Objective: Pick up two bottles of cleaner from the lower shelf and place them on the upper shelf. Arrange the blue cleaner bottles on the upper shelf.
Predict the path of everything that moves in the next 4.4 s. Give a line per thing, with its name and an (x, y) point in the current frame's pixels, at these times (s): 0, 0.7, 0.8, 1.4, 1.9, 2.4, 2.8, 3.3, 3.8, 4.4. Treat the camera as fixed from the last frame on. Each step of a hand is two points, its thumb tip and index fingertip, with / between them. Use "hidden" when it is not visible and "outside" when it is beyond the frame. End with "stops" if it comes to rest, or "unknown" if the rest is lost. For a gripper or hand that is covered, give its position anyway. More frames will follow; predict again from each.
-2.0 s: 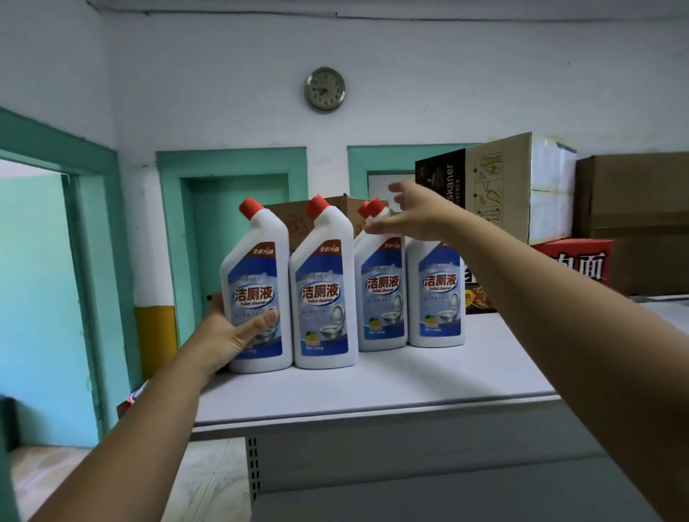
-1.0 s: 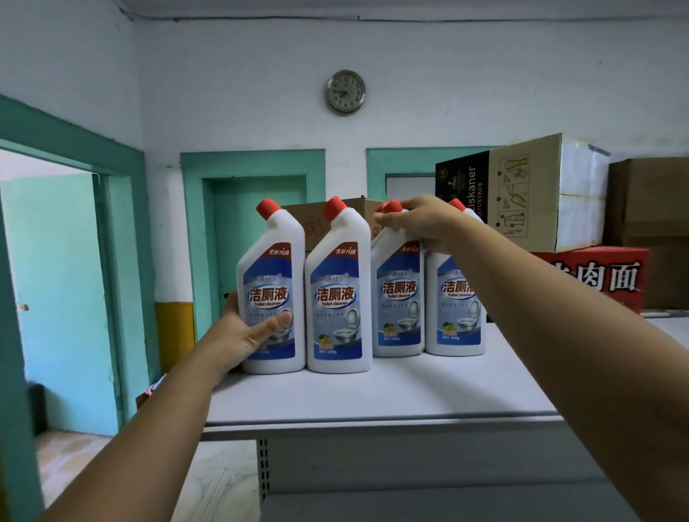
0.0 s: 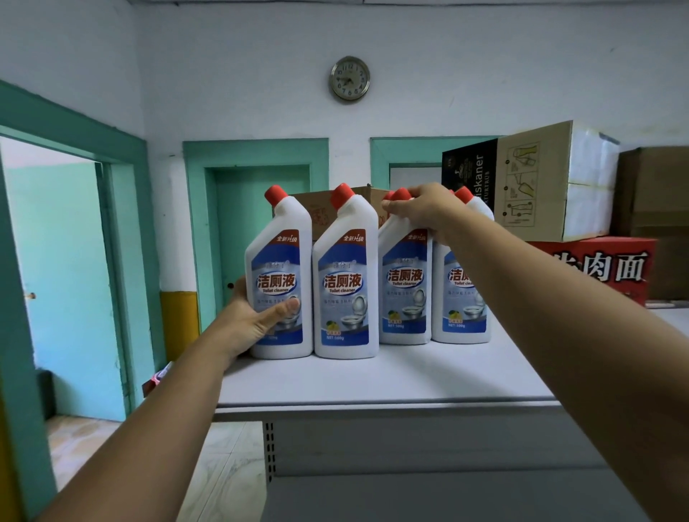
left hand: (302, 300)/(277, 274) (303, 299)/(276, 275) (304, 299)/(276, 275) (304, 309)/(282, 279) (305, 301)/(274, 274) (301, 303)/(272, 273) (296, 335)/(271, 328) (440, 398)/(410, 378) outside outside
right hand: (379, 202)/(395, 200) (455, 183)/(489, 165) (462, 230)/(508, 214) (443, 314)/(463, 287) (333, 324)/(359, 296) (328, 333)/(364, 323) (365, 359)/(386, 369) (483, 382)/(487, 378) outside outside

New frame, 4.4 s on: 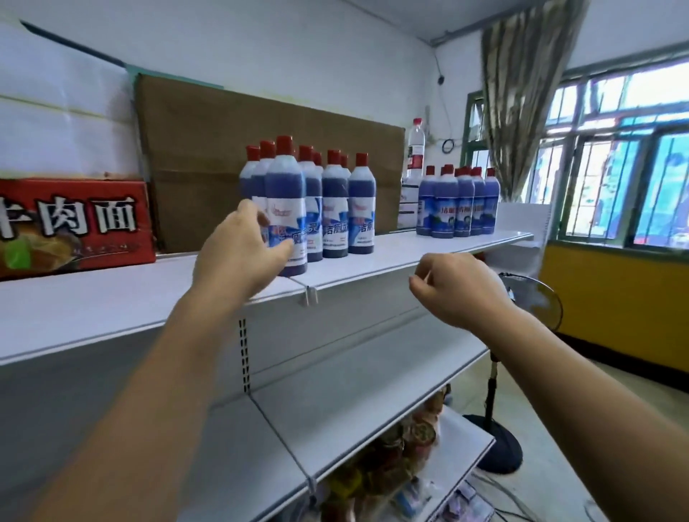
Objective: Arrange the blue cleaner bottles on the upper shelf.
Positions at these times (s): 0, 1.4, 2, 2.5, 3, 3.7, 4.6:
blue cleaner bottle with white label: (285, 210) (278, 212) (275, 213) (280, 212) (275, 213) (268, 214) (269, 210)
left hand: (296, 242)/(272, 222) (320, 233)/(266, 197) (316, 236)/(260, 197) (331, 228)/(269, 201) (322, 231)/(266, 201) (308, 243)/(265, 202) (314, 248)/(269, 229)
right hand: (409, 273)/(416, 280) (339, 223)/(353, 202) (339, 228)/(353, 207) (343, 230)/(339, 212) (344, 228)/(338, 211) (341, 233)/(351, 214) (355, 253)/(356, 245)

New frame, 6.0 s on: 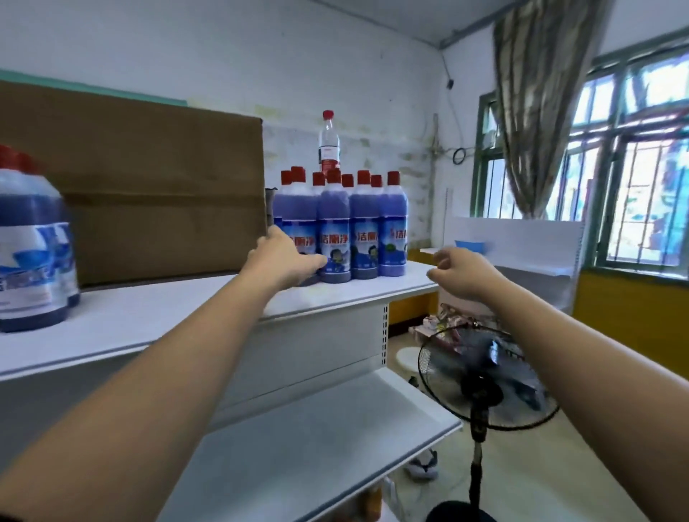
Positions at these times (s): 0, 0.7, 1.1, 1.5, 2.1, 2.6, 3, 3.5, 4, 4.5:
left hand: (328, 258)/(284, 238) (337, 235)/(280, 203) (331, 243)/(286, 214) (330, 243)/(296, 220) (324, 255)/(287, 223) (324, 256)/(285, 223) (329, 254)/(286, 223) (330, 257)/(282, 223) (323, 258)/(281, 225) (326, 272)/(289, 258)
right hand: (428, 273)/(433, 258) (376, 226)/(377, 213) (376, 248)/(372, 224) (371, 248)/(369, 222) (374, 257)/(367, 231) (372, 259)/(366, 231) (371, 258)/(366, 233) (371, 257)/(368, 232) (370, 258)/(368, 231) (371, 259)/(373, 252)

